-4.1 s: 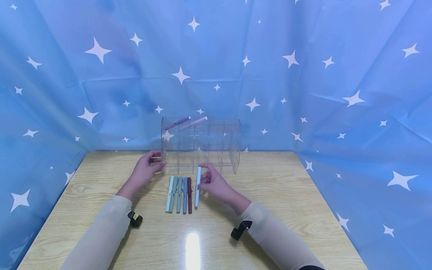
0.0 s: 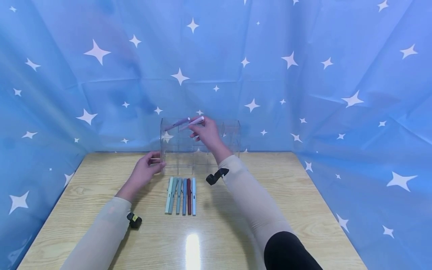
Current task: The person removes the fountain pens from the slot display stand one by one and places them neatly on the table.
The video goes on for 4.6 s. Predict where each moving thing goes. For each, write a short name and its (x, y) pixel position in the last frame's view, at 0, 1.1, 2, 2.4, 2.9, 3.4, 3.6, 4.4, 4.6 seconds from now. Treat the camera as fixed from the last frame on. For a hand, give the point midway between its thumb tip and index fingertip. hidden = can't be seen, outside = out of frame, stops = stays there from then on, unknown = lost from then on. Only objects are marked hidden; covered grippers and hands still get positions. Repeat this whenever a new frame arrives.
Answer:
pale pink fountain pen: (192, 124) (202, 118) (217, 129) (216, 137) (212, 148) (211, 155) (210, 159) (207, 174) (205, 179)
right hand: (194, 123) (207, 116) (220, 128) (219, 135) (213, 146) (213, 150) (215, 150) (212, 164) (210, 169)

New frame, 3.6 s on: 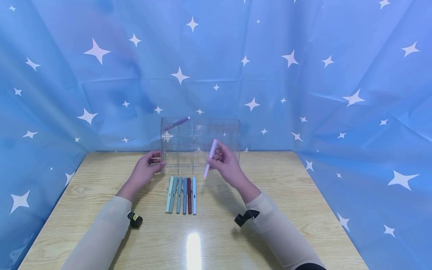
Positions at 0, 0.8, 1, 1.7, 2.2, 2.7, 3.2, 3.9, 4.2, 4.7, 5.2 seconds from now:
pale pink fountain pen: (210, 158) (207, 173) (206, 179) (201, 191) (199, 195) stops
right hand: (215, 149) (212, 163) (210, 168) (205, 182) (203, 185) (202, 185) (203, 185) (204, 167) (201, 146) (193, 123) (184, 121)

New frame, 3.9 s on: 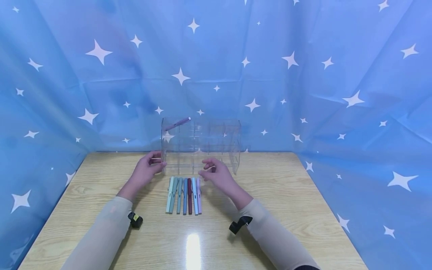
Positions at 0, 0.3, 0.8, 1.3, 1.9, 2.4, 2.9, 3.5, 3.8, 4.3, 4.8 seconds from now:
purple fountain pen: (178, 124) (178, 124) (178, 124) (178, 124) (177, 124) (177, 123) (184, 121) (193, 125) (193, 138) (201, 152) (205, 164)
right hand: (205, 167) (202, 146) (194, 124) (185, 122) (179, 123) (179, 122) (186, 119) (196, 124) (196, 136) (205, 151) (209, 163)

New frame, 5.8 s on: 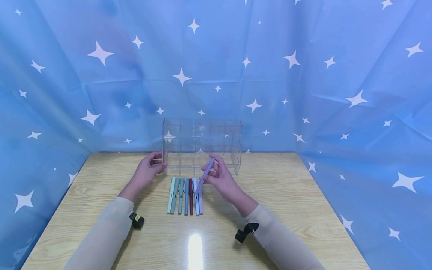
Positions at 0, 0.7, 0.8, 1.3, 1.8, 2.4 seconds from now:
purple fountain pen: (205, 176) (206, 184) (207, 185) (210, 187) (209, 190) (207, 194)
right hand: (212, 166) (213, 171) (213, 172) (214, 176) (213, 181) (211, 185)

